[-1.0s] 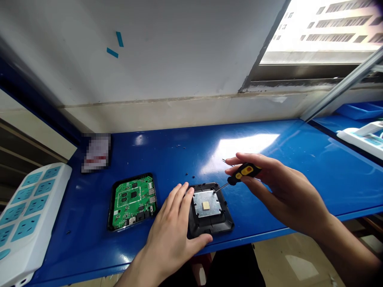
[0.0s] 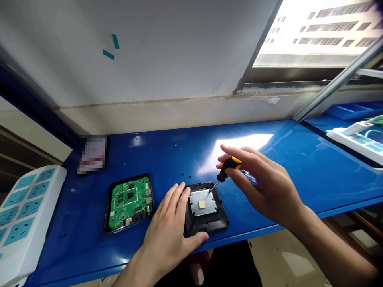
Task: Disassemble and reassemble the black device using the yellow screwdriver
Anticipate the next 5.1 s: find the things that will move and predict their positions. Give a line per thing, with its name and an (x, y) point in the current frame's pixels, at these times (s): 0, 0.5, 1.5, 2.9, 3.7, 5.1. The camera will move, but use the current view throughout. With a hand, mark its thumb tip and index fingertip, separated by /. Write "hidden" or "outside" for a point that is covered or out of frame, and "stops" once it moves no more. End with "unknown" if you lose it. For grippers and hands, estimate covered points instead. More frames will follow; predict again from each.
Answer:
yellow and black screwdriver: (227, 169) (229, 172) (230, 177) (229, 176) (229, 170) (227, 172)
right hand: (229, 172)/(220, 150) (220, 177)/(218, 153) (223, 181)/(217, 160) (221, 181)/(221, 166) (227, 177)/(223, 151) (232, 174)/(221, 154)

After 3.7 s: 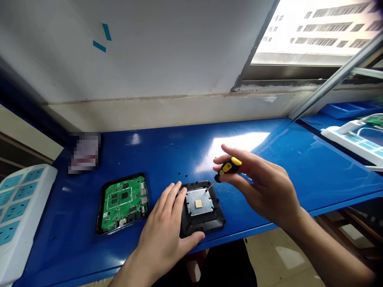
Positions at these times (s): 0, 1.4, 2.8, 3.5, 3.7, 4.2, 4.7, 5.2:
yellow and black screwdriver: (226, 169) (224, 171) (222, 175) (227, 169) (228, 170) (228, 172) (230, 146) (224, 153)
left hand: (196, 228)/(186, 189) (199, 229)/(184, 186) (194, 227)/(193, 198) (193, 225)/(193, 199) (192, 225)/(192, 198) (191, 225)/(192, 198) (194, 222)/(193, 197) (184, 211)/(186, 186)
right hand: (223, 176)/(220, 150) (229, 173)/(217, 152) (225, 179)/(216, 161) (228, 172)/(219, 152) (226, 175)/(218, 157) (222, 177)/(216, 163) (231, 145)/(239, 130) (227, 147)/(233, 140)

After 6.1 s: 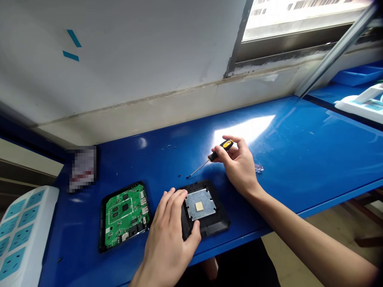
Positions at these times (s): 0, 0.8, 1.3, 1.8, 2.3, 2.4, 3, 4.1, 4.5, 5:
yellow and black screwdriver: (218, 152) (216, 160) (214, 168) (215, 169) (216, 180) (219, 178) (250, 180) (239, 192) (233, 201) (238, 201)
small black screw: (187, 178) (189, 193) (187, 204) (187, 205) (186, 208) (187, 208) (218, 208) (213, 214) stops
left hand: (189, 217)/(187, 191) (186, 208)/(182, 188) (182, 206)/(188, 208) (183, 207)/(188, 211) (182, 208)/(188, 211) (183, 208)/(188, 211) (189, 214)/(190, 205) (190, 215)/(188, 200) (200, 224)/(188, 194) (204, 233)/(188, 191)
right hand: (215, 145)/(222, 138) (216, 150)/(218, 143) (215, 159)/(216, 150) (214, 161)/(217, 150) (218, 184)/(217, 162) (220, 182)/(221, 159) (248, 186)/(250, 153) (239, 197)/(232, 171) (239, 206)/(220, 185) (249, 207)/(229, 192)

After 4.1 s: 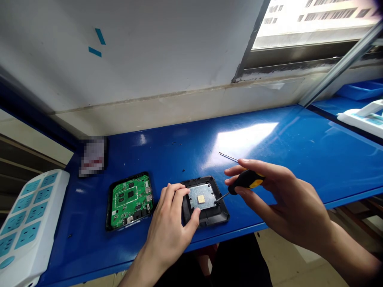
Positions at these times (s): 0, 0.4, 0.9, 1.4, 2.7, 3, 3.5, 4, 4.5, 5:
yellow and black screwdriver: (242, 183) (236, 190) (240, 190) (240, 189) (237, 185) (242, 186) (241, 193) (240, 196) (239, 192) (238, 189)
left hand: (193, 206)/(192, 193) (201, 215)/(191, 187) (204, 225)/(191, 185) stops
right hand: (241, 188)/(237, 163) (241, 195)/(226, 173) (250, 197)/(234, 180) (245, 195)/(231, 176) (242, 189)/(227, 163) (232, 188)/(229, 167) (233, 193)/(229, 172) (236, 199)/(228, 170) (235, 199)/(225, 163) (235, 196)/(223, 162)

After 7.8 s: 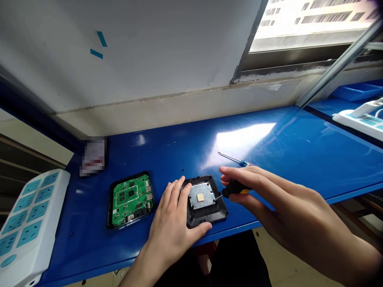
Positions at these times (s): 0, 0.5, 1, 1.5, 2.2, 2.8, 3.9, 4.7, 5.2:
yellow and black screwdriver: (232, 189) (231, 191) (237, 181) (233, 184) (218, 156) (232, 163) (230, 177) (233, 185) (233, 186)
small black screw: (183, 170) (183, 170) (183, 170) (183, 170) (183, 170) (194, 177) (188, 194) stops
left hand: (203, 219)/(190, 184) (203, 219)/(190, 185) (203, 218)/(190, 184) (203, 219)/(192, 184) (207, 223)/(192, 185) (206, 222)/(191, 184) (206, 225)/(190, 206) (200, 220)/(191, 202) (200, 220)/(191, 201)
right hand: (236, 191)/(218, 170) (234, 194)/(219, 170) (232, 182)/(227, 161) (228, 186)/(219, 164) (217, 151)/(219, 141) (239, 155)/(239, 144) (238, 171)/(235, 161) (245, 183)/(244, 170) (244, 184)/(243, 173)

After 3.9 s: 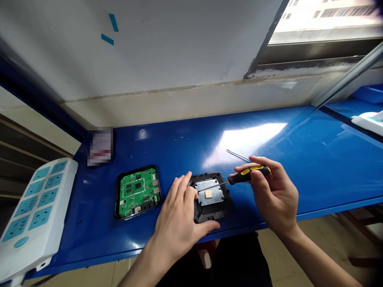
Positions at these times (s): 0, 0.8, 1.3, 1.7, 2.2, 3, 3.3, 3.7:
yellow and black screwdriver: (243, 176) (246, 184) (246, 185) (249, 185) (241, 180) (240, 178) stops
right hand: (252, 170)/(250, 160) (260, 183)/(259, 170) (258, 184)/(259, 172) (260, 183)/(261, 169) (251, 178)/(250, 164) (249, 174)/(248, 161) (247, 173)/(246, 160) (247, 171)/(245, 158)

